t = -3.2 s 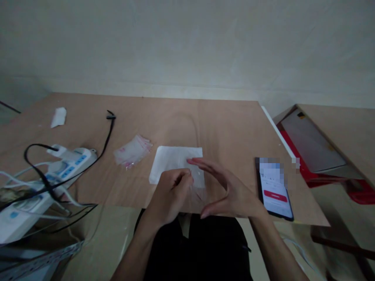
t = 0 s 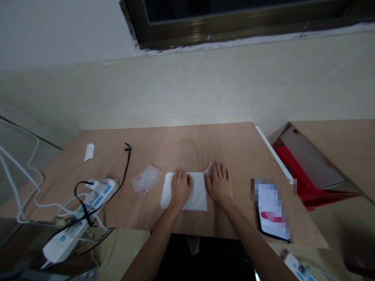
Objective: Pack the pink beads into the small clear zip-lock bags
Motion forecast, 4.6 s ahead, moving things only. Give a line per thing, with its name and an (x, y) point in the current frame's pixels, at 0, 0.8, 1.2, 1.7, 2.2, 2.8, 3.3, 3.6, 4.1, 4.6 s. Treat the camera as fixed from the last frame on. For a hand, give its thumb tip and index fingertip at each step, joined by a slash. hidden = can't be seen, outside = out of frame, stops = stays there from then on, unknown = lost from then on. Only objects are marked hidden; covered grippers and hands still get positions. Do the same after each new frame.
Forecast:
small clear zip-lock bag: hidden hidden hidden hidden (147, 178) (188, 200) (194, 210) (199, 205) (191, 198) (184, 192)
left hand: (187, 175)/(187, 178) (189, 175)/(188, 178) (189, 174)/(188, 177) (155, 164)/(155, 170) (141, 170)/(143, 174) (188, 199)/(192, 207) (189, 202)/(188, 217) (184, 201)/(185, 214) (190, 181)/(198, 188) (183, 180)/(190, 189)
right hand: (207, 174)/(214, 164) (207, 175)/(214, 164) (206, 175)/(213, 164) (206, 174)/(214, 164) (210, 172)/(214, 161) (185, 195)/(180, 197) (190, 234)/(193, 183) (193, 216)/(192, 193) (187, 194)/(190, 199) (189, 198)/(184, 186)

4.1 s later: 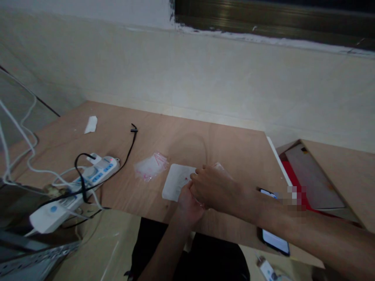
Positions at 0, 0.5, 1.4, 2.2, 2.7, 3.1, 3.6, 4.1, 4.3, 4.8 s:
small clear zip-lock bag: (207, 195) (199, 187) (217, 170) (229, 180) (229, 180) (229, 180) (229, 180) (229, 180) (229, 180) hidden
small clear zip-lock bag: hidden hidden hidden (179, 191) (200, 198) (206, 202) (197, 191) (196, 191) (222, 164) (218, 172)
left hand: (202, 177)/(209, 186) (192, 174)/(199, 185) (179, 164)/(176, 167) (181, 185)/(181, 189) (194, 199)/(190, 210) (194, 193)/(189, 208) (193, 172)/(198, 182) (195, 176)/(199, 184) (186, 171)/(188, 180) (193, 172)/(191, 175)
right hand: (198, 189)/(201, 196) (202, 194)/(197, 181) (217, 175)/(222, 165) (182, 187)/(177, 179) (211, 199)/(205, 188) (198, 219)/(199, 184) (201, 190)/(194, 186) (200, 184)/(198, 188) (217, 169)/(217, 150) (220, 178)/(221, 168)

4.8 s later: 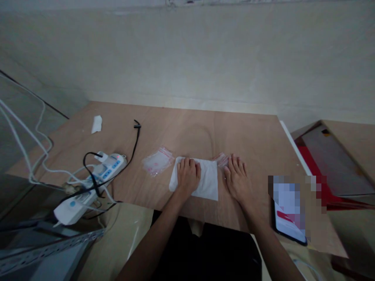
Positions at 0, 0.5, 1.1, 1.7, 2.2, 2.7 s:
small clear zip-lock bag: (224, 162) (236, 171) stops
small clear zip-lock bag: hidden (166, 158) (190, 183) (196, 194) (195, 193) (200, 200)
left hand: (198, 164)/(197, 167) (166, 153)/(162, 159) (201, 177)/(196, 185) (195, 190)/(195, 202) (189, 195)/(187, 205) (194, 189)/(189, 204)
right hand: (227, 169)/(228, 158) (226, 168)/(231, 158) (194, 180)/(189, 177) (195, 197)/(192, 192) (202, 194)/(199, 198) (193, 217)/(194, 184)

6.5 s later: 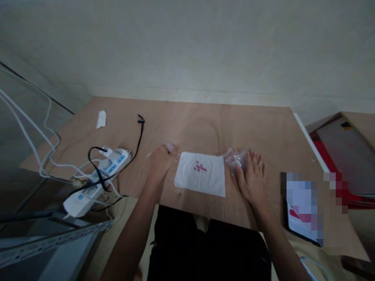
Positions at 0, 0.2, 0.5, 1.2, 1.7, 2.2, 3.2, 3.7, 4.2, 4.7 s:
small clear zip-lock bag: (237, 161) (242, 167) (242, 167) (242, 167) (242, 167) (242, 167) hidden hidden hidden hidden
small clear zip-lock bag: hidden (167, 150) (167, 152) (167, 170) (172, 175) (203, 206) hidden hidden (203, 183) (243, 162)
left hand: (177, 147)/(169, 155) (177, 152)/(170, 157) (171, 154)/(171, 156) (169, 168)/(171, 174) (181, 173)/(183, 180) (197, 188)/(193, 204) unknown
right hand: (238, 166)/(247, 153) (239, 166)/(246, 154) (242, 166)/(245, 154) (172, 163)/(168, 162) (185, 177)/(176, 176) (205, 219)/(208, 172) unknown

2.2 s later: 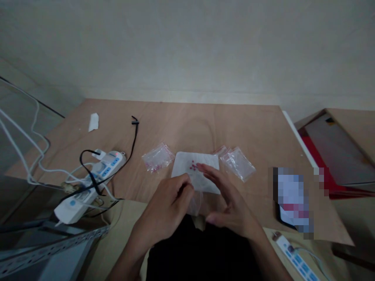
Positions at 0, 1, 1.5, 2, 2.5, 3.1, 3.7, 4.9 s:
small clear zip-lock bag: (195, 201) hidden hidden (206, 175) (236, 159) (243, 169) stops
small clear zip-lock bag: hidden hidden hidden hidden hidden (162, 152) (158, 159) (196, 181)

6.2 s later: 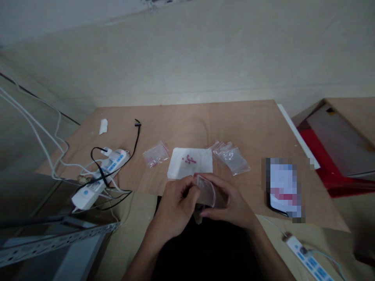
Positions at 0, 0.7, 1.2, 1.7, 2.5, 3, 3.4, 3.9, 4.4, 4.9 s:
small clear zip-lock bag: (205, 191) (196, 163) (184, 164) (186, 142) (221, 150) (229, 155) stops
small clear zip-lock bag: hidden hidden hidden hidden hidden (161, 146) (162, 162) (174, 174) (174, 173) (176, 179)
left hand: (195, 186)/(194, 200) (185, 153)/(196, 155) (188, 152)/(190, 156) (186, 150)/(187, 157) (188, 150)/(186, 152) (165, 148)/(164, 153) (158, 156)/(154, 166) (174, 166)/(174, 175) (174, 170)/(176, 181) (175, 170)/(176, 183)
right hand: (202, 217)/(197, 176) (195, 174)/(191, 166) (200, 164)/(195, 164) (196, 154)/(187, 135) (223, 157)/(231, 146) (232, 157)/(238, 146) (179, 161)/(174, 159) (174, 170)/(166, 174) (178, 179)/(169, 173) (177, 177)/(174, 178)

